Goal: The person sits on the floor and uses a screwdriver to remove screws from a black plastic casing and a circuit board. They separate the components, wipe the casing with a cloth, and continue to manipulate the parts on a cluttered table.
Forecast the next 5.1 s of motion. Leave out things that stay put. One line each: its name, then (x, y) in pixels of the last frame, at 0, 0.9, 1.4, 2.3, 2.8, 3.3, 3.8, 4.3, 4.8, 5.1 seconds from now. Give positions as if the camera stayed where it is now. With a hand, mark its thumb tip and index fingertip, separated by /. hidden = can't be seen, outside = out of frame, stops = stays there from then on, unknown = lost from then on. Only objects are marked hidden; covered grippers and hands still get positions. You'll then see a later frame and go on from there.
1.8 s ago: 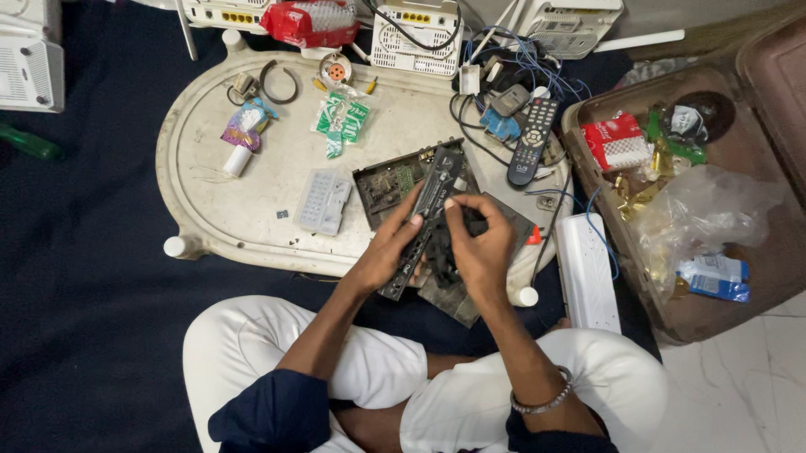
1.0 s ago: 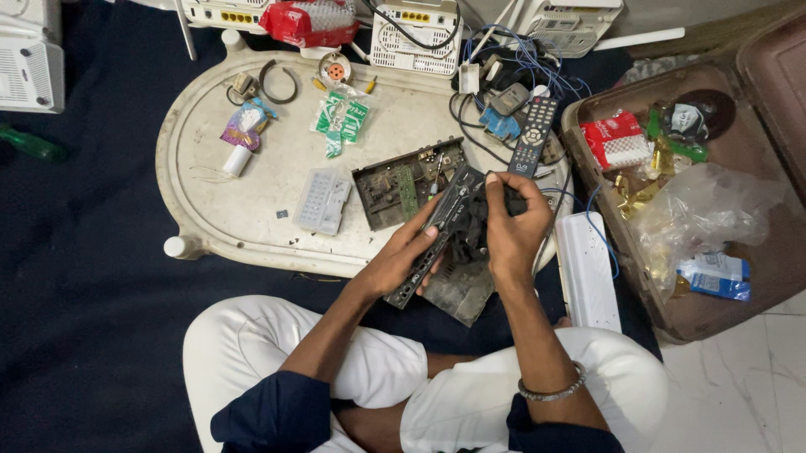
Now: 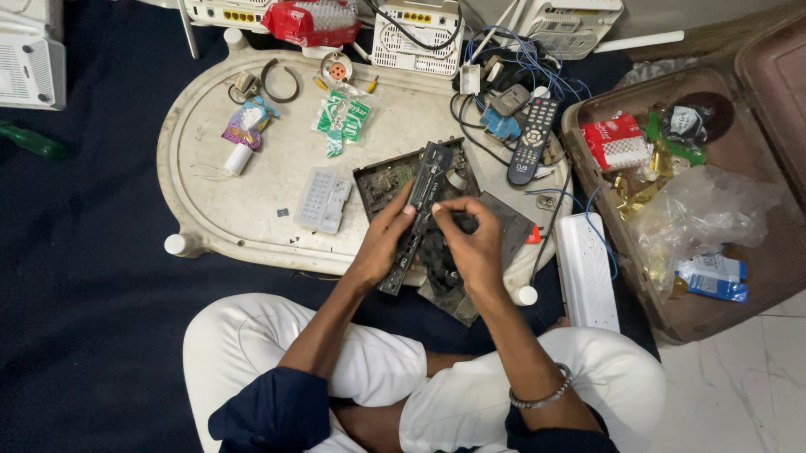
long black plastic front panel: (414, 219) (391, 202) (378, 198) (390, 201) (390, 196) (397, 202) (373, 192) (371, 188) (383, 192) (381, 192)
dark wiping cloth: (441, 252) (426, 285) (435, 293) (426, 286) (420, 284) (421, 277) (423, 295) (433, 292) (425, 286) (429, 294)
left hand: (415, 205)/(416, 171) (380, 189)/(380, 164) (366, 184)/(368, 157) (379, 189)/(377, 156) (377, 187)/(377, 157) (387, 193)/(388, 163) (359, 183)/(356, 154) (358, 181)/(356, 153) (370, 186)/(367, 155) (370, 184)/(368, 153)
right hand: (436, 209)/(439, 210) (404, 243)/(410, 244) (403, 260)/(412, 256) (395, 258)/(403, 247) (395, 252)/(404, 249) (402, 239)/(412, 231) (395, 264)/(402, 258) (400, 257)/(405, 254) (396, 254)/(404, 249) (395, 266)/(398, 259)

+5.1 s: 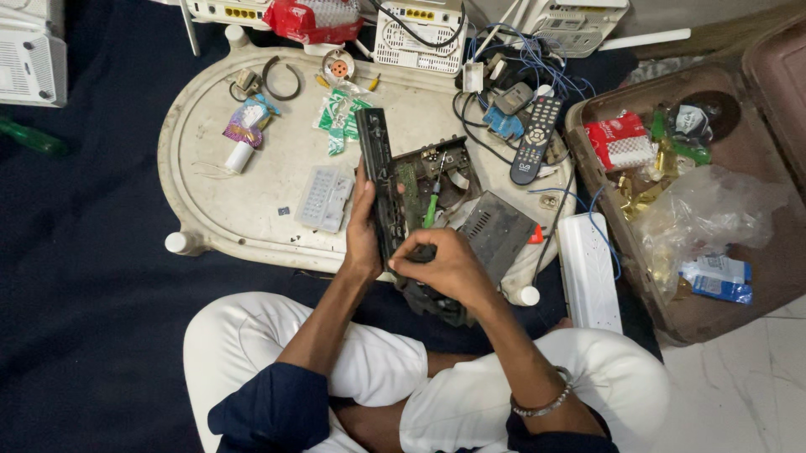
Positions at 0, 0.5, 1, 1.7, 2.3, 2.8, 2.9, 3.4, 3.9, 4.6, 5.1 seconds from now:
long black plastic front panel: (382, 190) (386, 192) (396, 199) (403, 204) (420, 213) (429, 215) (431, 215) (442, 223) (451, 226) (430, 230) (427, 224)
dark wiping cloth: (429, 293) (417, 283) (418, 273) (419, 266) (432, 251) (441, 247) (441, 245) (463, 233) (478, 228) (476, 222) (456, 206)
left hand: (370, 183)/(369, 151) (376, 187)/(373, 154) (380, 191)/(385, 160) (395, 199)/(397, 171) (418, 214)/(415, 182) (431, 223)/(427, 184) (431, 222)/(428, 185) (442, 233)/(441, 197) (447, 241)/(452, 206) (428, 225)/(435, 199) (427, 223)/(431, 195)
right hand: (395, 264)/(398, 258) (394, 249)/(402, 241) (403, 239)/(410, 229) (407, 230)/(416, 224) (430, 209)/(437, 204) (442, 202)/(450, 199) (448, 200)/(453, 199) (472, 187)/(478, 186) (502, 176)/(506, 179) (492, 176)/(500, 169) (464, 195)/(466, 163)

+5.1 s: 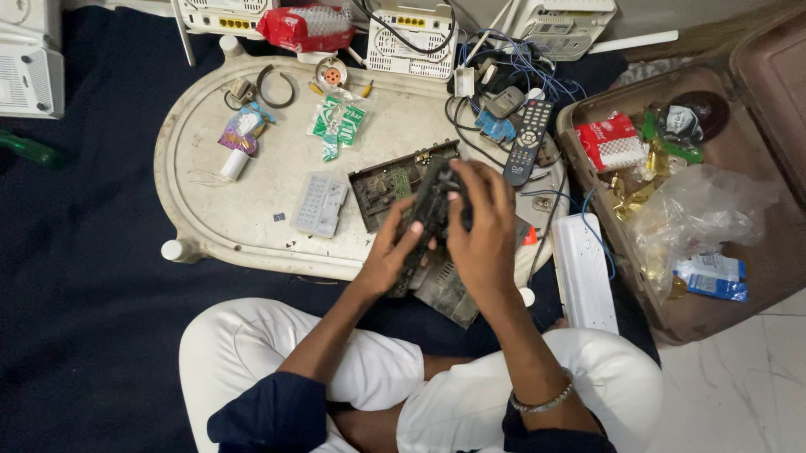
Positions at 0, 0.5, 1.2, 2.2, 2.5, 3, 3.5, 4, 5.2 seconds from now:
long black plastic front panel: (422, 226) (415, 224) (415, 226) (421, 230) (422, 230) (413, 223) (398, 211) (431, 234) (411, 221)
dark wiping cloth: (450, 208) (447, 204) (445, 209) (444, 209) (453, 195) (431, 218) (413, 259) (466, 204) (428, 249)
left hand: (422, 225)/(425, 197) (404, 211)/(417, 190) (404, 211)/(414, 189) (416, 220)/(421, 193) (419, 222)/(424, 195) (403, 214)/(407, 187) (358, 192)/(397, 172) (394, 214)/(432, 197) (359, 201)/(411, 182)
right hand: (457, 197)/(458, 165) (445, 194)/(459, 164) (438, 214)/(433, 178) (425, 209)/(450, 189) (445, 202)/(454, 174) (422, 221)/(421, 195) (396, 268)/(389, 247) (457, 202)/(457, 181) (415, 247)/(420, 232)

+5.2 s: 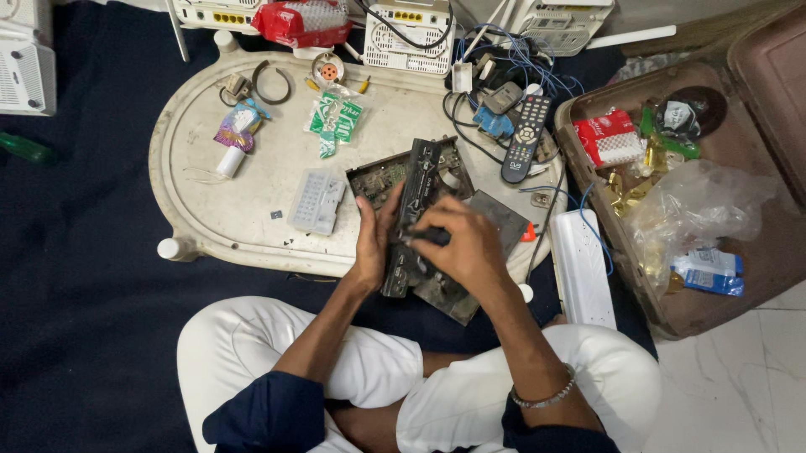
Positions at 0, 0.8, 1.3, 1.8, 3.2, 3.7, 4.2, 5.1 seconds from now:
long black plastic front panel: (409, 219) (416, 224) (418, 223) (407, 212) (414, 194) (410, 191) (410, 193) (409, 198)
dark wiping cloth: (427, 248) (443, 247) (431, 256) (446, 234) (439, 225) (430, 225) (433, 224) (426, 228)
left hand: (357, 199)/(409, 180) (365, 202)/(420, 185) (372, 203)/(425, 182) (385, 204)/(403, 172) (394, 203)/(417, 178) stops
right hand: (413, 245)/(418, 230) (424, 232)/(432, 218) (416, 250)/(421, 234) (446, 202)/(454, 191) (419, 218)/(419, 198) (420, 231)/(409, 201) (418, 226)/(411, 198) (411, 232)/(410, 199)

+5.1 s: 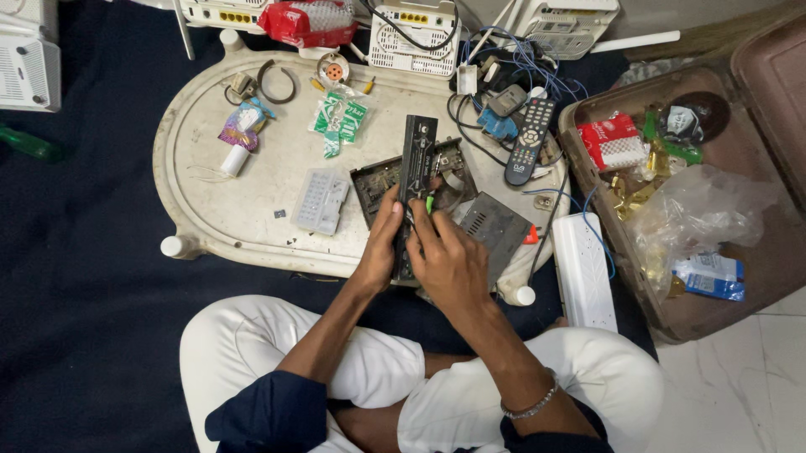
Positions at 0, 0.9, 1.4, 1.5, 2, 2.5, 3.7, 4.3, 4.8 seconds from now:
dark wiping cloth: (429, 228) (416, 245) (426, 236) (421, 237) (423, 236) (424, 235) (437, 253) (431, 234) (426, 256)
left hand: (396, 203)/(414, 180) (384, 194)/(403, 167) (390, 196)/(409, 173) (388, 194)/(405, 171) (384, 194)/(404, 168) (390, 194)/(406, 172) (385, 195)/(410, 178) (396, 202)/(420, 188) (389, 200)/(410, 186)
right hand: (414, 232)/(414, 199) (401, 244)/(400, 222) (413, 242)/(410, 209) (410, 245)/(406, 213) (409, 245)/(404, 210) (411, 249)/(404, 211) (430, 227)/(424, 197) (419, 235)/(417, 198) (411, 249)/(407, 220)

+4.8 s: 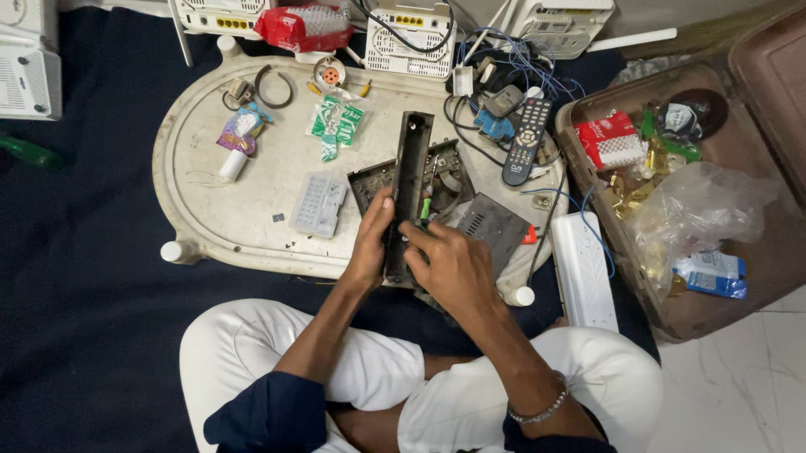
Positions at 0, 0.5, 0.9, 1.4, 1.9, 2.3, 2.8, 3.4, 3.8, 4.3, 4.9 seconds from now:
long black plastic front panel: (407, 198) (421, 203) (415, 200) (419, 204) (415, 200) (421, 204) (419, 206) (421, 207) (409, 198) (428, 215) (430, 220)
dark wiping cloth: (424, 257) (452, 216) (423, 238) (429, 227) (431, 224) (445, 214) (438, 215) (437, 229) (417, 263) (458, 238) (465, 220)
left hand: (388, 201)/(409, 187) (401, 206)/(420, 193) (397, 202)/(417, 188) (400, 208)/(420, 194) (396, 202)/(416, 188) (403, 207)/(422, 196) (403, 208)/(421, 195) (403, 207)/(422, 197) (390, 201)/(411, 187) (410, 215)/(427, 198) (418, 222)/(430, 204)
right hand: (409, 250)/(406, 221) (448, 223)/(434, 190) (421, 262)/(403, 245) (428, 239)/(420, 212) (433, 234)/(419, 203) (434, 223)/(434, 197) (433, 229)/(426, 201) (449, 228)/(423, 211) (423, 254)/(395, 242) (467, 192)/(476, 184) (462, 196)/(470, 176)

